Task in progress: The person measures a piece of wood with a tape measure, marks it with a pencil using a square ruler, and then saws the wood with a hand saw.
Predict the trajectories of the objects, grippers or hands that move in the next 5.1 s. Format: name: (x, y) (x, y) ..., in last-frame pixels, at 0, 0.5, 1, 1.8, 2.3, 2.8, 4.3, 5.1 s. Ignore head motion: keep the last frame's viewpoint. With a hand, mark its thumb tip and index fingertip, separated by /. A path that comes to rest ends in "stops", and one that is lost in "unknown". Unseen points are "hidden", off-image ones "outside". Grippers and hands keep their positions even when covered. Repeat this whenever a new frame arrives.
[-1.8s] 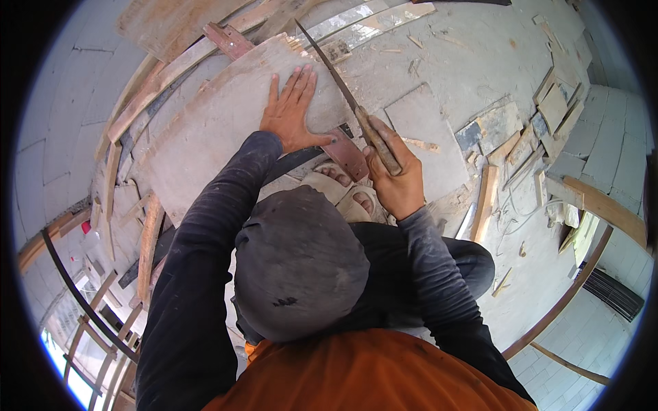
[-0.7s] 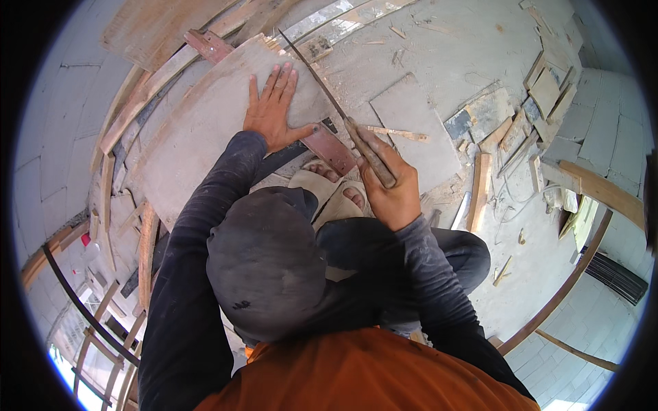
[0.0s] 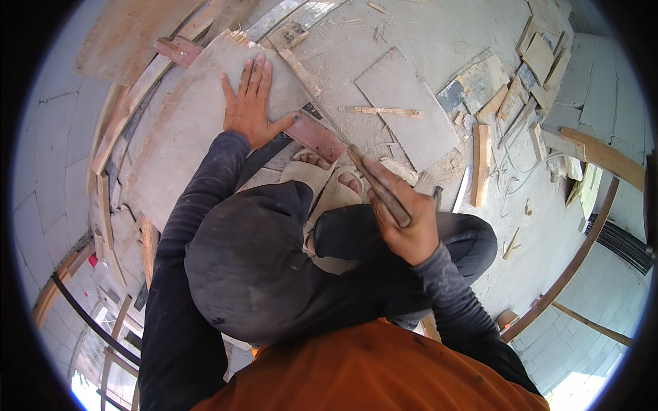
hand saw with wooden handle: (344, 142) (337, 124) (337, 126) (349, 124) (513, 149) (462, 172) (489, 171) (489, 171)
left hand: (292, 114)/(269, 61) (296, 112)/(275, 58) (294, 112)/(272, 59) (289, 111)/(268, 57) (298, 95)/(308, 83) (298, 76)/(300, 62) (296, 260)/(281, 168) (287, 279)/(285, 210)
right hand: (375, 184)/(369, 152) (366, 170)/(360, 139) (367, 176)/(363, 147) (365, 167)/(366, 136) (495, 181)/(508, 160) (418, 197)/(423, 189) (476, 212)/(485, 192) (375, 246)/(397, 209)

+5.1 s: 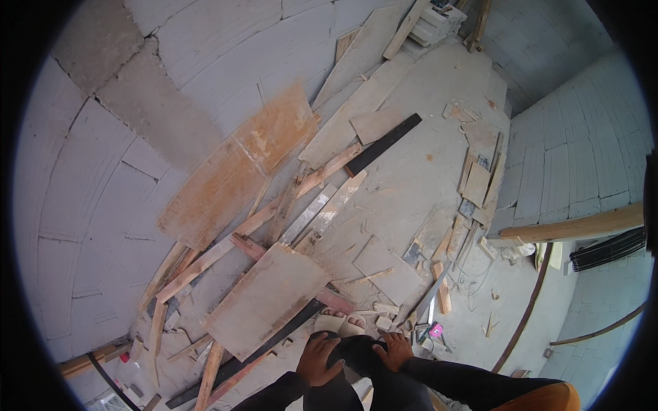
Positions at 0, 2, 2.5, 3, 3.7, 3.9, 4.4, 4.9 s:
large plywood sheet with slanted edge: (362, 51) (371, 54) (384, 58) (455, 33) (429, 171) (340, 206) (260, 255) (258, 278)
right hand: (374, 347)/(382, 330) (380, 30)/(389, 29) (404, 35)/(403, 39) (514, 42)/(507, 44) (535, 26)/(521, 28) (408, 48)/(405, 55) (230, 147)/(250, 117) (211, 212)/(216, 192)

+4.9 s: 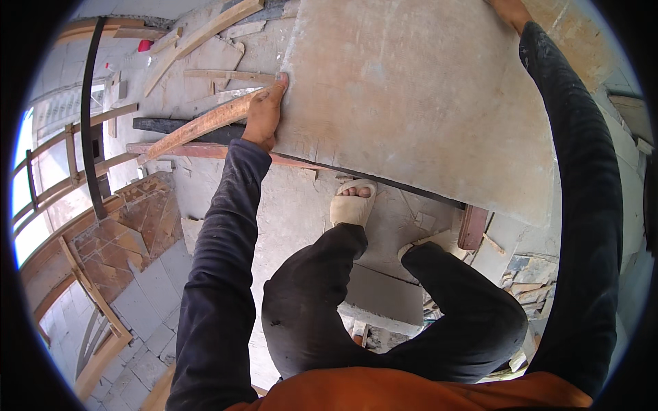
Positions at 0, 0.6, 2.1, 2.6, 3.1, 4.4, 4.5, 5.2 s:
rectangular plywood piece with chipped corner: (393, 119) (393, 119) (342, 150) (379, 146) (275, 158) (394, 85) (396, 87) (392, 82)
large plywood sheet with slanted edge: (411, 92) (400, 78) (430, 79) (416, 14) (405, 30) outside stops
left hand: (282, 76)/(292, 89) (278, 73)/(276, 88) (275, 131)/(281, 123) (222, 167)/(235, 149) (159, 222)/(164, 209) (255, 98)/(254, 89) (261, 98)/(261, 88) (262, 92)/(257, 83)
right hand: outside (496, 182)/(509, 128) (565, 158)/(574, 166) (613, 117)/(605, 120) (541, 121)/(544, 130) (496, 150)/(508, 135) (499, 153)/(511, 138) (505, 158)/(515, 141)

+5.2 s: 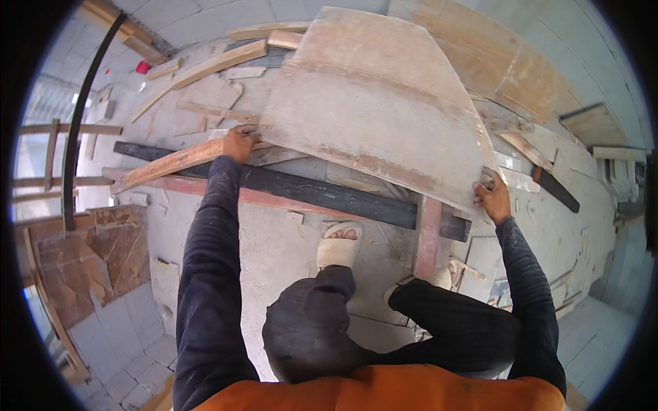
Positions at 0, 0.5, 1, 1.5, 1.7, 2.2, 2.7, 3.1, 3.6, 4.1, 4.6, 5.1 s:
rectangular plywood piece with chipped corner: (375, 132) (371, 132) (374, 133) (371, 134) (368, 126) (372, 129) (369, 131) (367, 132) (398, 138) (379, 128) stops
green carpenter pencil: hidden hidden hidden hidden hidden hidden hidden hidden hidden (419, 362) (421, 364) (459, 327)
left hand: (257, 134)/(252, 126) (240, 146)/(238, 133) (242, 142)/(239, 129) (251, 144)/(250, 130) (250, 145)/(250, 134) (255, 147)/(254, 134) (254, 145)/(249, 138) (242, 145)/(239, 134) (366, 164)/(381, 123) (354, 148)/(372, 114) (369, 160)/(398, 116) (371, 172)/(396, 125)
right hand: (477, 186)/(484, 171) (467, 184)/(472, 171) (468, 191)/(473, 177) (472, 191)/(477, 177) (472, 189)/(477, 176) (474, 192)/(478, 178) (472, 192)/(476, 180) (464, 187)/(469, 175) (479, 198)/(483, 182) (459, 356)/(455, 356) (404, 359)/(404, 365) (417, 360)/(417, 365)

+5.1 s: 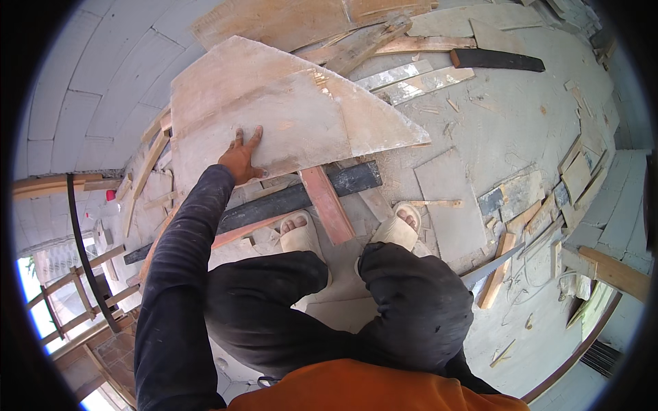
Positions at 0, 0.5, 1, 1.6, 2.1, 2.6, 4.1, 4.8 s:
rectangular plywood piece with chipped corner: (262, 132) (262, 132) (262, 132) (262, 132) (262, 132) (262, 132) (262, 132) (288, 152)
green carpenter pencil: (447, 276) (416, 149) (351, 108) (352, 159) (221, 78) (173, 123) (311, 24) (387, 122)
left hand: (262, 175)/(259, 126) (265, 177)/(261, 127) (269, 176)/(263, 128) (267, 177)/(262, 128) (277, 180)/(250, 128) (278, 180)/(253, 128) (270, 188)/(245, 136) (178, 175)/(182, 176)
right hand: (448, 318)/(451, 323) (416, 143)/(413, 142) (352, 108)/(359, 103) (359, 155)/(364, 152) (226, 80)/(236, 77) (171, 128)/(177, 125) (307, 37)/(322, 39) (369, 137)/(382, 134)

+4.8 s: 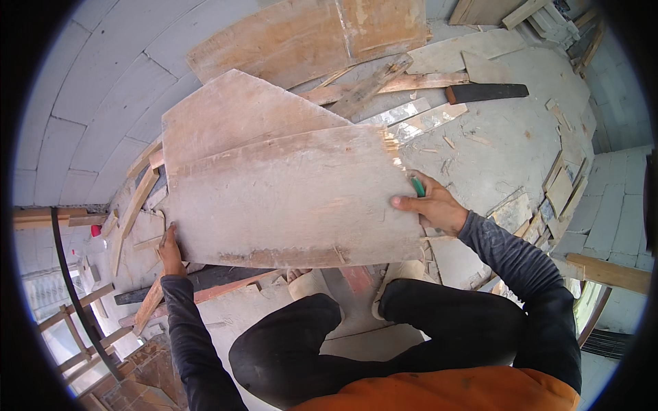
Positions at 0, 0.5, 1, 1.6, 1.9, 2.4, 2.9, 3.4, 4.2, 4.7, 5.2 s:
rectangular plywood piece with chipped corner: (293, 200) (529, 155) (502, 193) stops
green carpenter pencil: (417, 187) (531, 248) (503, 252) (456, 339) (470, 342) (496, 346) (437, 251) (369, 222) stops
metal try square: hidden hidden (467, 313) (467, 313) (467, 313) (494, 330) (422, 184) (350, 186) stops
left hand: (172, 225)/(175, 223) (204, 210)/(195, 164) (211, 290)/(205, 252) (207, 248)/(205, 220) (221, 255)/(214, 219) (237, 245)/(233, 223) (342, 238)/(343, 205) (332, 235)/(334, 218) (328, 233)/(336, 213) (341, 229)/(349, 173) (344, 231)/(345, 170)
right hand: (392, 196)/(396, 186) (547, 229)/(540, 228) (495, 247)/(492, 252) (452, 336)/(455, 339) (446, 314)/(453, 323) (490, 339)/(488, 342) (420, 231)/(424, 219) (352, 213)/(350, 213) stops

